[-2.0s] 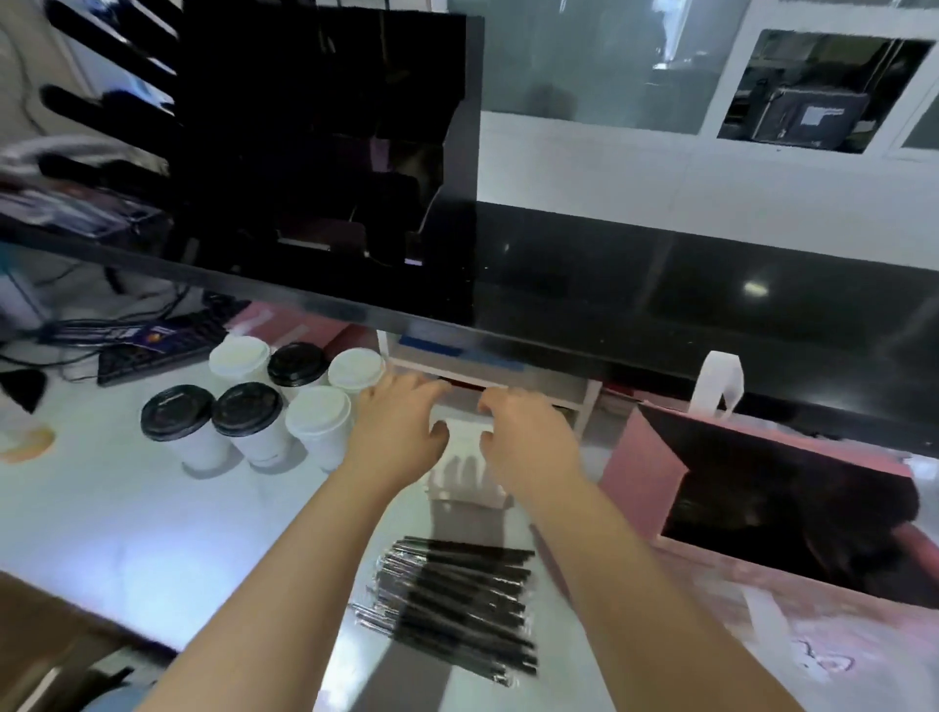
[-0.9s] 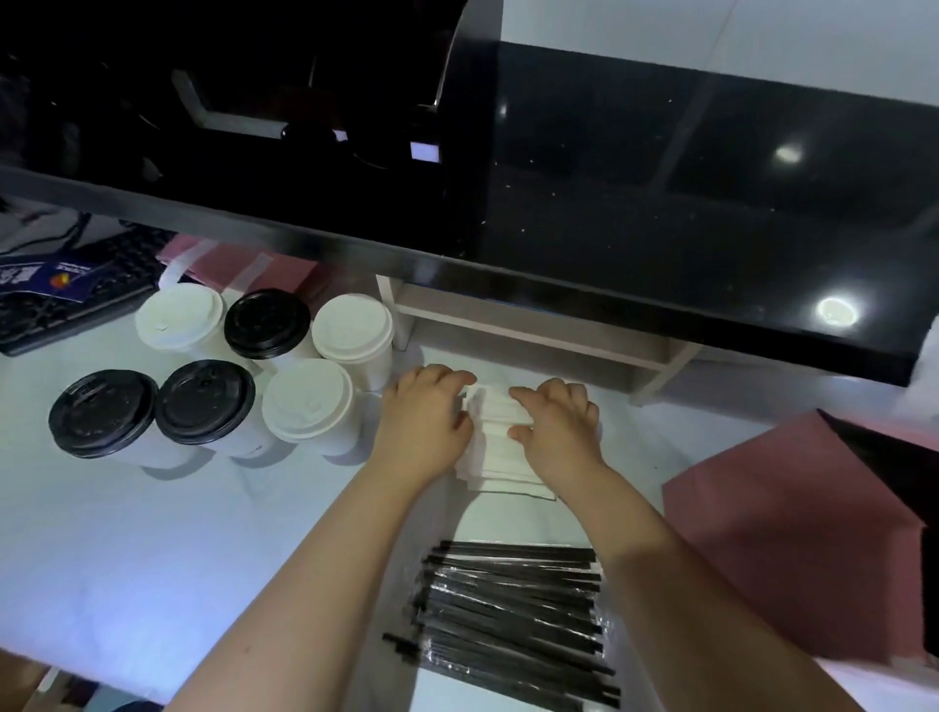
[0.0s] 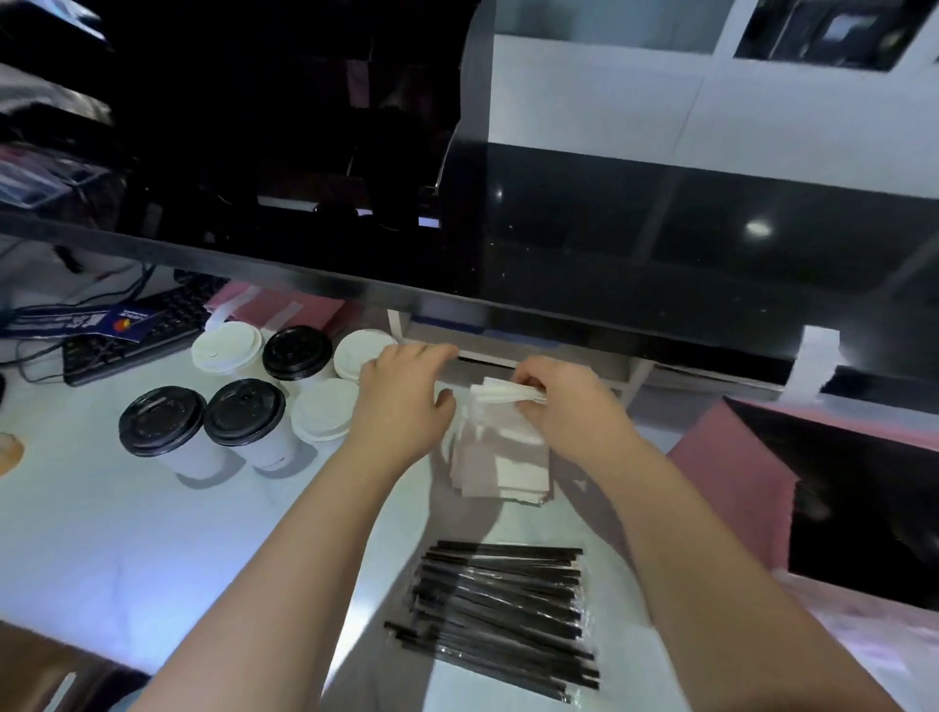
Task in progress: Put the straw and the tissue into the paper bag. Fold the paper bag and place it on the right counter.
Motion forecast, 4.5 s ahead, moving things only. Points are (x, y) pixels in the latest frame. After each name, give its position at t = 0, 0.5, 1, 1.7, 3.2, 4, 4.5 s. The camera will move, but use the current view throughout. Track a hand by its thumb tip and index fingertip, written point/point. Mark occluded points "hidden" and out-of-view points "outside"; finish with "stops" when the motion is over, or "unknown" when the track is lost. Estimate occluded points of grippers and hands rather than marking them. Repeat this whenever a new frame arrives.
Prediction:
small bunch of white tissues: (508, 410) (850, 379) (907, 513) hidden hidden hidden hidden
pink cat-print bag: (822, 529) (822, 529) (822, 529) (775, 540) (746, 562) (744, 567) (731, 562)
left hand: (441, 389)/(452, 347) (697, 386)/(717, 332) (825, 497)/(829, 443) (824, 524)/(848, 404) (750, 528)/(731, 520) (747, 495)/(715, 463) (716, 530)/(717, 498)
right hand: (520, 401)/(510, 389) (879, 367)/(914, 360) outside (882, 443)/(852, 417) outside outside outside

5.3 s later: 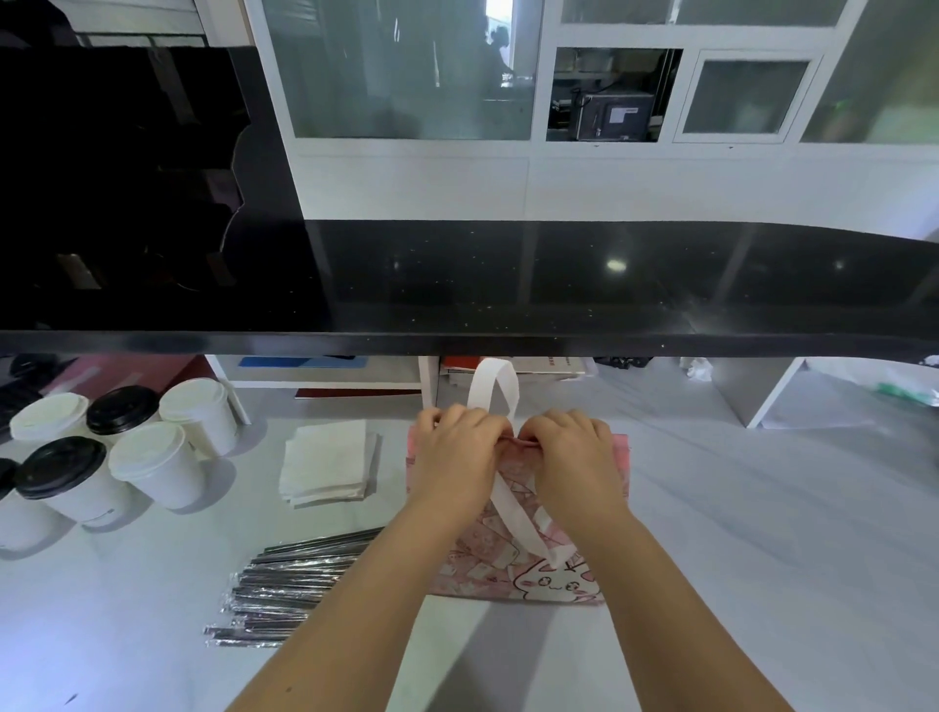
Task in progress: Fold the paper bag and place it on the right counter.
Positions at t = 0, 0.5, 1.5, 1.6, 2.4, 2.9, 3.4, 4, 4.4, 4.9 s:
pink cat-print bag: (516, 514) (513, 513) (511, 496) (512, 496) (515, 475) (539, 431) outside hidden hidden hidden
left hand: (503, 434)/(510, 436) (503, 434)/(502, 437) (423, 423)/(432, 416) (418, 421)/(430, 414) (424, 526)/(428, 517) (449, 456)/(454, 447) (790, 363)/(793, 361) unknown
right hand: (530, 441)/(519, 435) (529, 449)/(534, 455) (617, 439)/(599, 438) (619, 436)/(601, 433) (598, 537)/(601, 528) (643, 488)/(638, 476) outside unknown

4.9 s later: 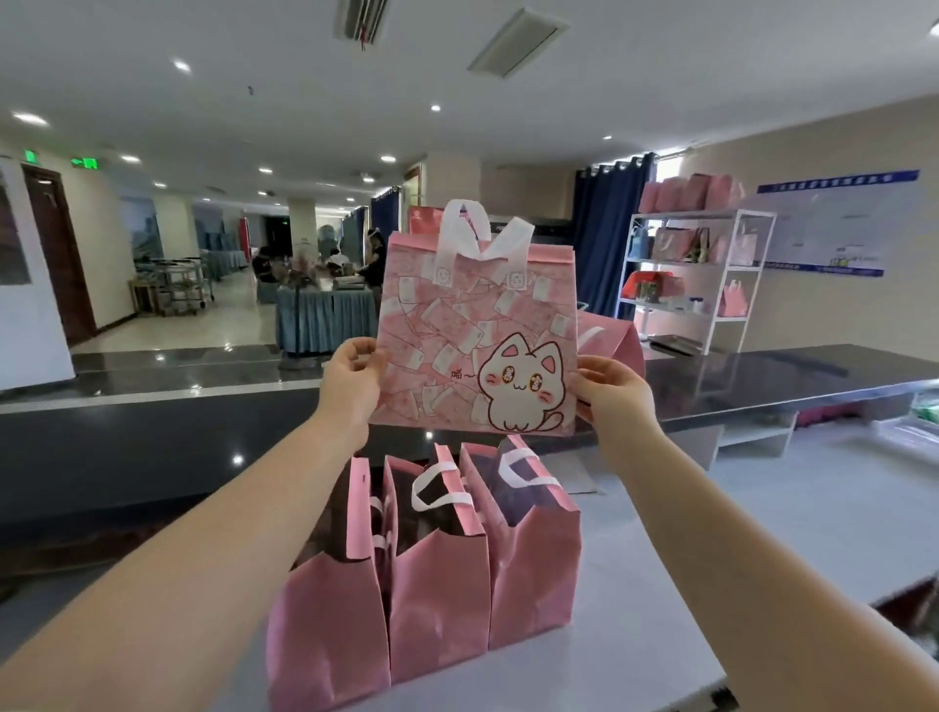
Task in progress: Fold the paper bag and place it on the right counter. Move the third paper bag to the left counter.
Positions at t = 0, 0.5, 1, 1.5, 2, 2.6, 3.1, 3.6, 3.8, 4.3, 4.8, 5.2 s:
pink cat-print bag: (477, 335) (492, 314) (524, 333) (571, 355) (576, 357) (586, 352) (588, 354) (588, 354) hidden hidden hidden hidden
pink cat-print bag: (326, 602) (326, 602) (326, 602) (326, 602) (326, 602) (326, 602) (326, 602) (326, 602) (326, 602) (302, 608) (158, 659) outside
left hand: (382, 343)/(384, 343) (425, 324)/(428, 325) (465, 352)/(467, 352) (564, 395)/(556, 378) (548, 398)/(543, 394) (558, 390)/(555, 382) (457, 376)/(454, 362) (319, 488)/(309, 471) (312, 535)/(298, 528) (239, 560)/(239, 577) (26, 651)/(29, 665) outside
right hand: (572, 375)/(572, 364) (556, 348)/(559, 338) (560, 367)/(566, 353) (578, 382)/(572, 380) (599, 393)/(594, 390) (595, 390)/(589, 381) (506, 369)/(497, 356) (382, 448)/(367, 432) (360, 472)/(343, 461) (334, 486)/(332, 485) (220, 516)/(217, 519) outside

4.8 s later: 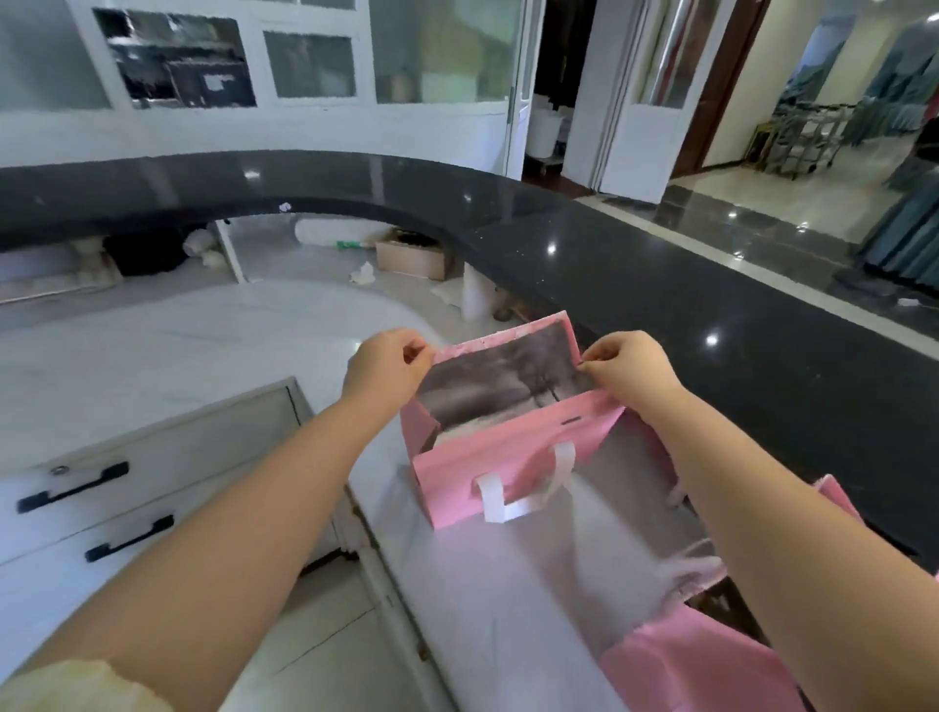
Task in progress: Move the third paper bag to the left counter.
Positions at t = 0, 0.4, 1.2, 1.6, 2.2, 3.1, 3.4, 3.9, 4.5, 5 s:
pink cat-print bag: (506, 426) (343, 398) (88, 364) (62, 353) (68, 364) (102, 350) (103, 351) (65, 358) (81, 352) (81, 352)
left hand: (428, 352)/(426, 361) (204, 324)/(205, 335) outside outside outside outside outside outside outside outside
right hand: (586, 368)/(581, 369) (390, 329)/(386, 326) (70, 269)/(63, 269) (36, 243)/(30, 243) (65, 331)/(61, 326) (119, 332)/(104, 322) (96, 362)/(66, 352) (76, 371)/(68, 349) (105, 381)/(108, 370) outside

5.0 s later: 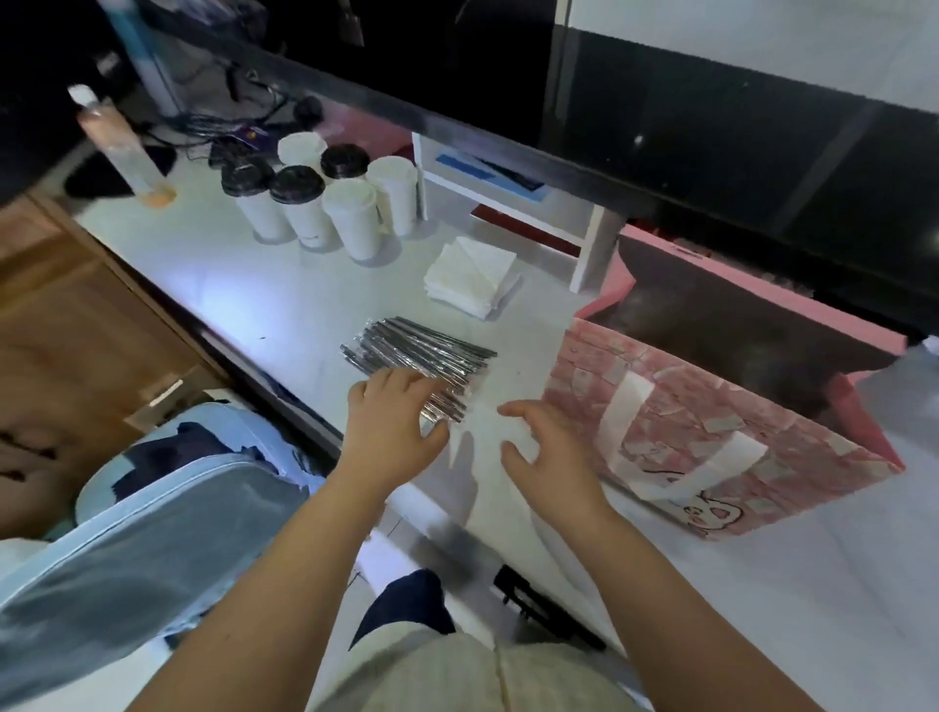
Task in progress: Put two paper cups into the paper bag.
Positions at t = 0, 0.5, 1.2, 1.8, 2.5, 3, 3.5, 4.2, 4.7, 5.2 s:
pink cat-print bag: (712, 404) (712, 404) (712, 404) (712, 404) (712, 404) (687, 442) (681, 431) (685, 418) (670, 417) (670, 417)
paper cup with white lid: (354, 217) (354, 217) (348, 202) (398, 150) (748, 223) (672, 386) (629, 375) (614, 363) (642, 366) (642, 366)
left hand: (443, 421)/(441, 385) (339, 340)/(341, 319) (259, 216)/(257, 191) (325, 159)/(325, 121) (654, 250)/(671, 235) (592, 362)/(675, 265) (594, 376)/(678, 247) (625, 343)/(672, 237) (544, 197)/(561, 167) (270, 180)/(278, 162)
right hand: (507, 446)/(495, 415) (398, 356)/(390, 328) (330, 226)/(327, 180) (394, 161)/(374, 107) (719, 225)/(750, 87) (656, 378)/(690, 304) (631, 378)/(652, 312) (586, 363)/(621, 302) (561, 229)/(569, 185) (332, 198)/(334, 165)

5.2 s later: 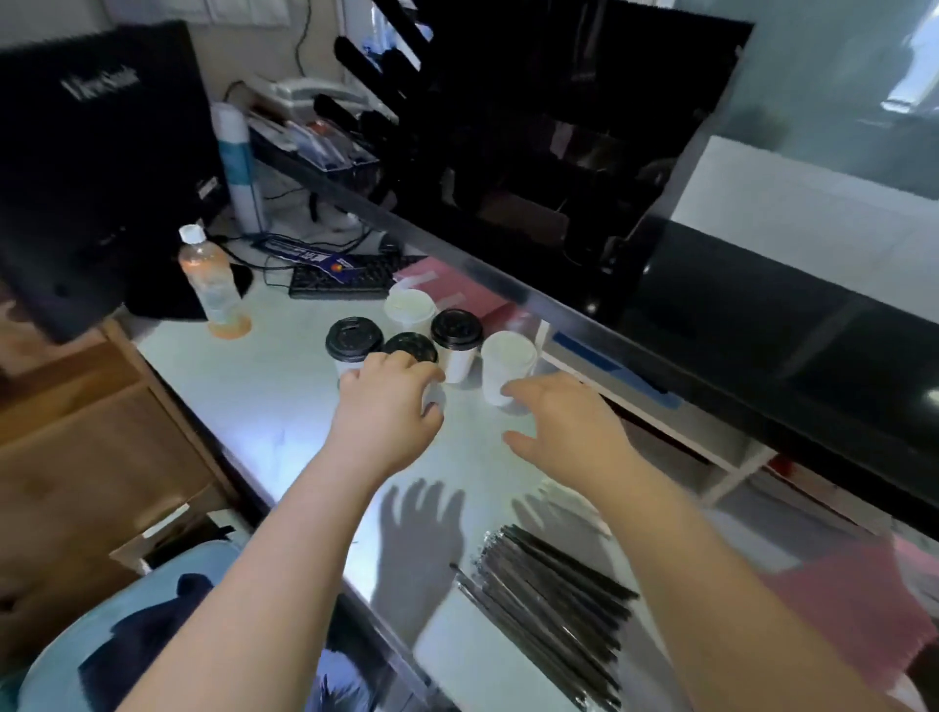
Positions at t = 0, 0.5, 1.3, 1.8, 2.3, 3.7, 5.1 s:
pink cat-print bag: (851, 617) (851, 617) (851, 617) (851, 617) (851, 617) outside outside
paper cup with black lid: (412, 357) (404, 375) (478, 369) (775, 404) outside outside outside
left hand: (435, 400)/(439, 372) (322, 378)/(329, 356) (415, 374)/(424, 347) (724, 377)/(742, 342) outside outside outside
right hand: (505, 429)/(502, 383) (398, 388)/(395, 343) (478, 391)/(475, 324) (806, 443)/(837, 332) outside outside outside

